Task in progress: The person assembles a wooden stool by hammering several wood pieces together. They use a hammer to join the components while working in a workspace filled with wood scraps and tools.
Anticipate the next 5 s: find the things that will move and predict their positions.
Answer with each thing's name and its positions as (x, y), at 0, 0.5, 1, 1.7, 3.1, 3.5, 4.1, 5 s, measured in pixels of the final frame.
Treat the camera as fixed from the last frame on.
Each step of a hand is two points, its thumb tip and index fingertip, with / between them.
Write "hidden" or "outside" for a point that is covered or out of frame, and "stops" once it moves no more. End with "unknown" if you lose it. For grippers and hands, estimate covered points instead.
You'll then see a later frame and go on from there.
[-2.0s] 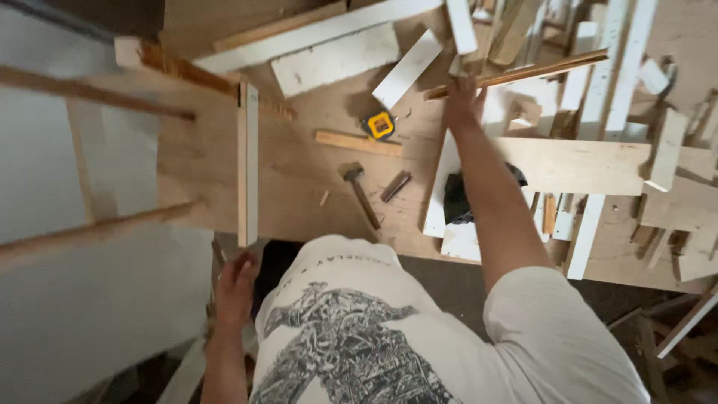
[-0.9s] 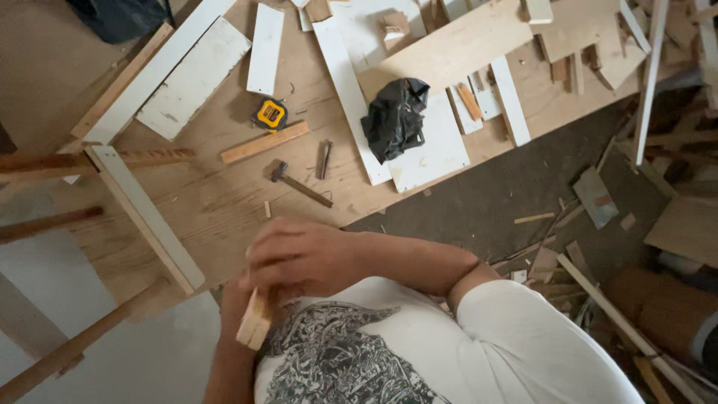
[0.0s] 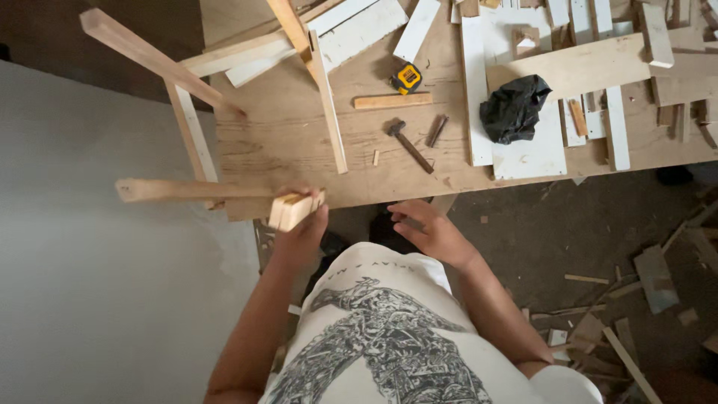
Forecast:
long wooden leg piece: (295, 210) (305, 159) (308, 186) (325, 196) (335, 190) (334, 196) (324, 200) (321, 178)
wooden stool frame with white rails: (230, 101) (233, 108) (228, 137) (229, 136) (278, 174) (279, 176) (283, 178) (258, 148)
left hand: (323, 208)/(313, 194) (346, 172)/(323, 152) (349, 170)/(325, 155) (354, 161)/(331, 151) (354, 157)/(331, 151) (356, 162)/(332, 156) (355, 164)/(332, 159) (357, 171)/(345, 156)
right hand: (398, 230)/(392, 210) (433, 214)/(430, 199) (447, 142)/(438, 132) (367, 27)/(362, 18) unknown

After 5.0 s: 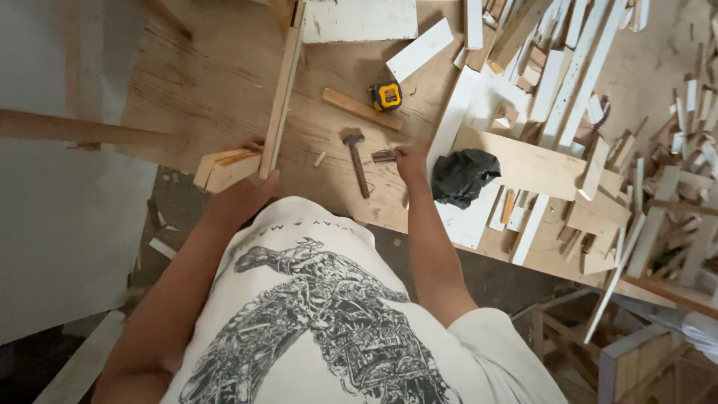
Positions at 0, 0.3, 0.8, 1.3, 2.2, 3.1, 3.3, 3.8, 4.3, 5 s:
long wooden leg piece: (230, 166) (230, 163) (224, 168) (224, 168) (273, 144) (270, 152) (258, 152) (238, 142) (224, 144) (259, 135)
wooden stool frame with white rails: (179, 79) (175, 82) (190, 96) (168, 68) (180, 53) (163, 66) (168, 70) (166, 65) (184, 66) (149, 21)
left hand: (276, 175)/(269, 154) (273, 176)/(266, 156) (275, 175)/(260, 152) (272, 174)/(260, 151) (266, 179)/(250, 138) (268, 173)/(250, 136) (269, 171)/(251, 134) (276, 173)/(264, 141) (274, 167)/(259, 141) (267, 180)/(246, 140)
right hand: (393, 151)/(394, 148) (394, 150)/(397, 150) (393, 144)/(394, 145) (391, 142)/(392, 139) (367, 154)/(372, 149) (303, 180)/(298, 178) (326, 167)/(322, 166) (375, 157)/(370, 154) (360, 142)/(354, 142) outside

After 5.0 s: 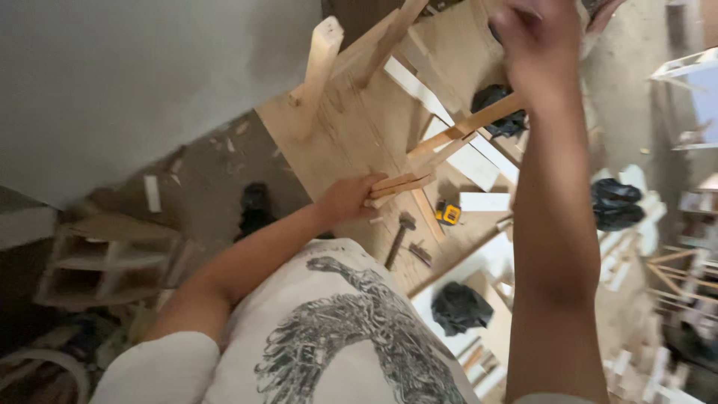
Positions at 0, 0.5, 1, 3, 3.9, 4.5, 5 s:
long wooden leg piece: (398, 185) (406, 189) (368, 179) (332, 181) (315, 147) (321, 167) (343, 185)
wooden stool frame with white rails: (404, 84) (395, 88) (380, 102) (318, 159) (343, 157) (310, 148) (330, 149)
left hand: (376, 216)/(386, 182) (373, 217)/(385, 181) (351, 184)/(366, 156) (316, 162)/(330, 151) (317, 164)/(328, 151) (318, 158)/(324, 146) (323, 175)/(328, 165)

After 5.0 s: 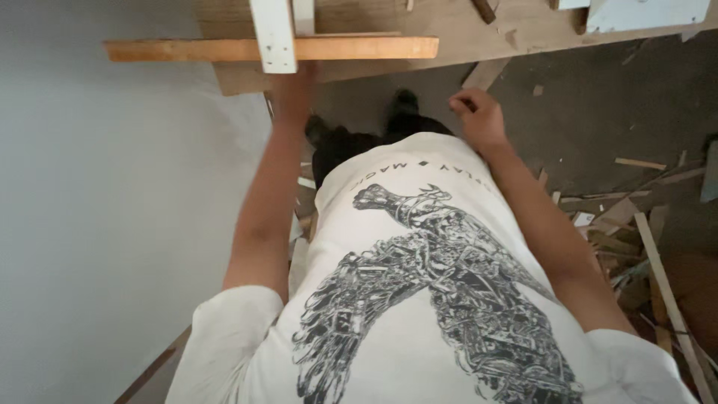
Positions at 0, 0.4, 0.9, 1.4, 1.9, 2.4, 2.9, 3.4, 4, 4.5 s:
long wooden leg piece: (337, 35) hidden hidden hidden (294, 41) (318, 44) (290, 34) (284, 31) (291, 28) (293, 30)
wooden stool frame with white rails: (275, 39) outside outside outside outside (276, 10) (295, 11) stops
small hammer: (484, 10) (484, 10) (484, 10) (484, 10) outside outside outside (352, 11) (321, 17) (320, 19)
left hand: (315, 58)/(304, 46) (322, 133)/(318, 125) (326, 145)/(325, 137) (356, 131)/(351, 128) (309, 42)/(313, 33) (308, 39)/(304, 35) (309, 47)/(305, 47) stops
right hand: (453, 105)/(454, 101) (332, 126)/(335, 122) (342, 134)/(346, 133) (394, 123)/(394, 115) outside (475, 13)/outside (463, 1)/outside (378, 19)/outside (351, 15)/(333, 3) (357, 9)/(341, 14)

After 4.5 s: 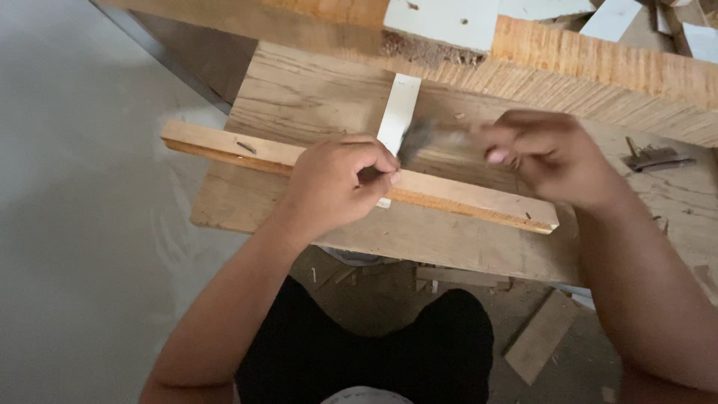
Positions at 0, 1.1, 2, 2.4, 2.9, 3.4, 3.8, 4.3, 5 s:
long wooden leg piece: (359, 177) (356, 173) (368, 172) (343, 172) stops
small hammer: (447, 137) (467, 109) (478, 133) (517, 143) stops
left hand: (395, 177)/(390, 176) (402, 169)/(397, 170) (408, 165)/(398, 154) (500, 169)/(489, 158) (488, 161)/(488, 142) (492, 170)/(488, 166) (488, 173)/(490, 166) (488, 172)/(489, 164) (476, 166)/(473, 161)
right hand: (496, 158)/(481, 145) (501, 137)/(494, 107) (484, 149)/(474, 127) (515, 175)/(513, 169) (586, 164)/(580, 161) (668, 136)/(677, 117) (687, 171)/(684, 160) (675, 153)/(684, 131) (660, 149)/(667, 120)

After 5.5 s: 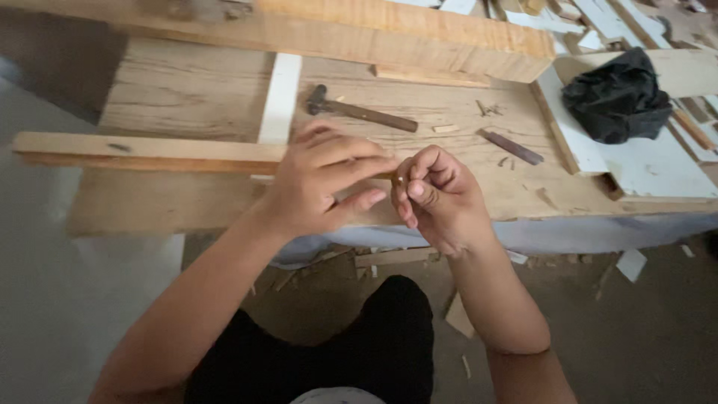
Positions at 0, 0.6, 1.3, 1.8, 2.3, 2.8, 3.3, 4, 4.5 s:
long wooden leg piece: (208, 156) (208, 156) (220, 156) (224, 149) (229, 148) (230, 149) (235, 147) (258, 150) (247, 149)
small hammer: (361, 112) (361, 112) (346, 99) (330, 93) (319, 115) (315, 109) (308, 117) (306, 119) (304, 121)
small nail: (399, 178) (294, 148) (275, 150) (280, 145) (280, 142) (283, 145) hidden hidden hidden
left hand: (381, 196)/(384, 170) (291, 145)/(294, 142) (273, 148)/(269, 141) (280, 146)/(277, 141) (279, 146)/(271, 143) (284, 150)/(277, 145) (283, 154)/(275, 146) (285, 156)/(273, 151) (284, 154)/(277, 145)
right hand: (415, 184)/(420, 179) (411, 127)/(415, 115) (373, 117)/(361, 98) (352, 121)/(344, 104) (348, 138)/(328, 112) (356, 133)/(327, 109) (346, 141)/(319, 116) (350, 132)/(316, 113) (351, 138)/(318, 118)

